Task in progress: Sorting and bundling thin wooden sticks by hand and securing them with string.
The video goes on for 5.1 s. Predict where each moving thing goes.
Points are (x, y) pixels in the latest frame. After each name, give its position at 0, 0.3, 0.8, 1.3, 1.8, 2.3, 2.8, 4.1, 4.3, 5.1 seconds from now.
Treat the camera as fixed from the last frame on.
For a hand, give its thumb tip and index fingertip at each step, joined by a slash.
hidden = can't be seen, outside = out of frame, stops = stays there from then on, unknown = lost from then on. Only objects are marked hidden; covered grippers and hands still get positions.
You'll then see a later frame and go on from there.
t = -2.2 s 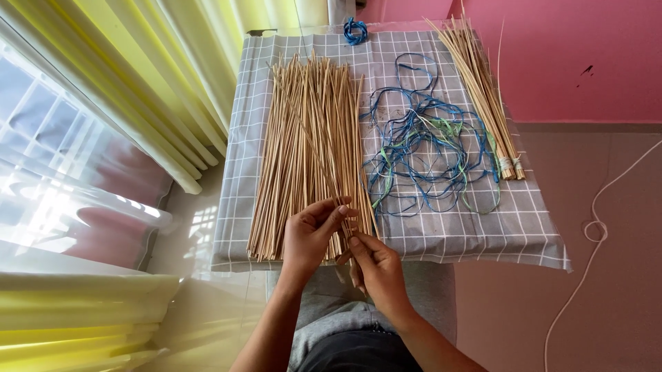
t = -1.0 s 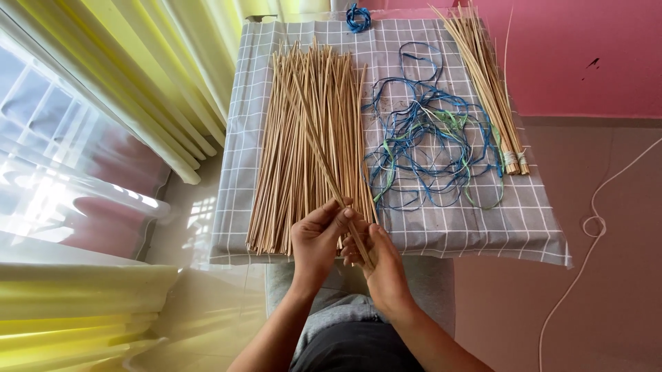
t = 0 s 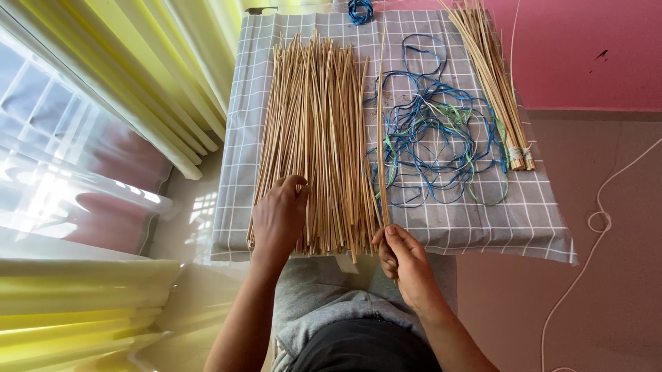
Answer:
small bunch of thin wooden sticks: (382, 170) (385, 170) (385, 169) (382, 169) (377, 167) (364, 171) (347, 174) stops
thin wooden stick: hidden hidden hidden hidden (254, 205) (323, 193) hidden hidden hidden hidden
left hand: (308, 187)/(300, 185) (309, 175)/(302, 184) (299, 177)/(293, 190) (303, 175)/(295, 188) (260, 213)/(253, 217) (322, 216)/(328, 217) (348, 208)/(350, 206) (352, 223)/(352, 213) stops
right hand: (390, 230)/(375, 244) (394, 229)/(378, 243) (394, 232)/(378, 243) (392, 232)/(377, 245) (388, 231)/(373, 244) (368, 227)/(353, 240) (361, 229)/(347, 240) (364, 233)/(357, 233) stops

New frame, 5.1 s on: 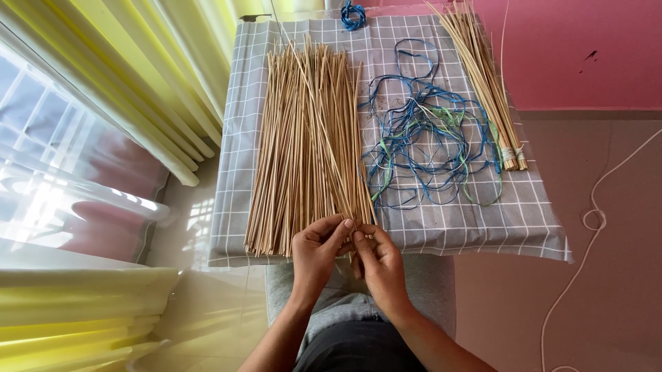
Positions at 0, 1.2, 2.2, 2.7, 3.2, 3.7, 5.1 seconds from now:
small bunch of thin wooden sticks: (338, 179) (366, 182) (372, 180) (372, 175) (365, 165) (354, 169) (335, 179)
long reddish-brown stick: hidden hidden hidden (282, 135) (344, 130) (326, 137) (311, 145)
left hand: (349, 226)/(349, 218) (252, 189)/(248, 191) (291, 176)/(286, 188) (280, 174)/(280, 181) (335, 207)/(346, 200) (354, 219)/(353, 201) (349, 218)/(346, 206)
right hand: (356, 238)/(348, 233) (377, 241)/(363, 240) (381, 239)/(367, 238) (381, 237)/(367, 237) (369, 225)/(355, 229) (358, 230)/(344, 233) (359, 234)/(350, 231)

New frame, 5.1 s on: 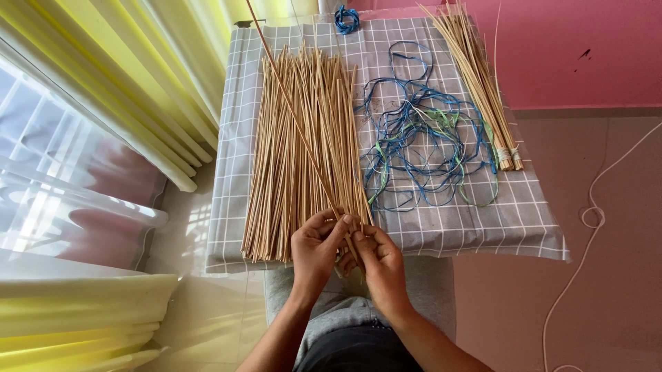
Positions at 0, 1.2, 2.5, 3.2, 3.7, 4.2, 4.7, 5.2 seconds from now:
small bunch of thin wooden sticks: (333, 184) (376, 169) (355, 170) (396, 154) (396, 154) (385, 155) (369, 156) (388, 153)
thin wooden stick: hidden hidden hidden hidden hidden (313, 148) (326, 136) hidden
left hand: (348, 222)/(345, 210) (319, 188)/(308, 201) (348, 212)/(351, 215) (327, 189)/(317, 194) (312, 192)/(308, 194) (317, 196)/(311, 200) (324, 214)/(327, 217) (342, 189)/(321, 195)
right hand: (358, 238)/(349, 235) (380, 234)/(366, 234) (362, 232)/(349, 235) (382, 227)/(371, 239) (382, 226)/(372, 237) (373, 227)/(363, 238) (359, 234)/(344, 239) (373, 233)/(364, 245)

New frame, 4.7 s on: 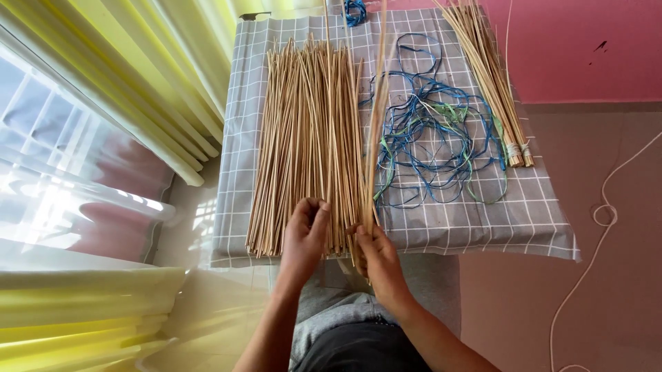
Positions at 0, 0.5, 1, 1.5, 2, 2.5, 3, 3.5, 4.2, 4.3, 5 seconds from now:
small bunch of thin wooden sticks: (373, 150) (392, 148) (395, 148) (374, 146) (399, 146) (368, 146) (411, 145) (402, 145) (399, 144) (398, 143) (404, 145)
left hand: (327, 208)/(330, 212) (346, 184)/(324, 190) (324, 179)/(318, 184) (343, 192)/(342, 194) (328, 187)/(323, 189) (348, 206)/(349, 208) (342, 205)/(335, 196) (341, 209)/(340, 211) (315, 186)/(312, 187) (314, 181)/(307, 181) (309, 178)/(306, 178)
right hand: (363, 230)/(347, 234) (377, 228)/(367, 241) (382, 223)/(368, 233) (371, 224)/(362, 236) (384, 223)/(375, 236) (353, 231)/(348, 235) (393, 220)/(384, 238) (384, 219)/(371, 231) (383, 226)/(373, 237) stops

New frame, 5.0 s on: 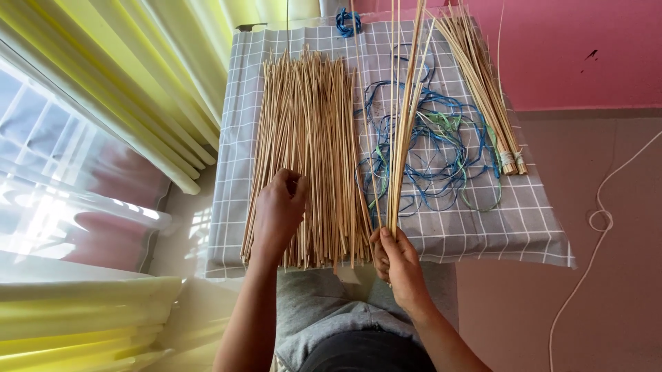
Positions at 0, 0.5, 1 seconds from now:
small bunch of thin wooden sticks: (399, 150) (356, 155) (375, 150)
left hand: (306, 183)/(303, 183) (352, 212)/(359, 205) (367, 176)/(392, 190)
right hand: (384, 233)/(371, 240) (369, 247)/(360, 256) (363, 245)/(365, 265)

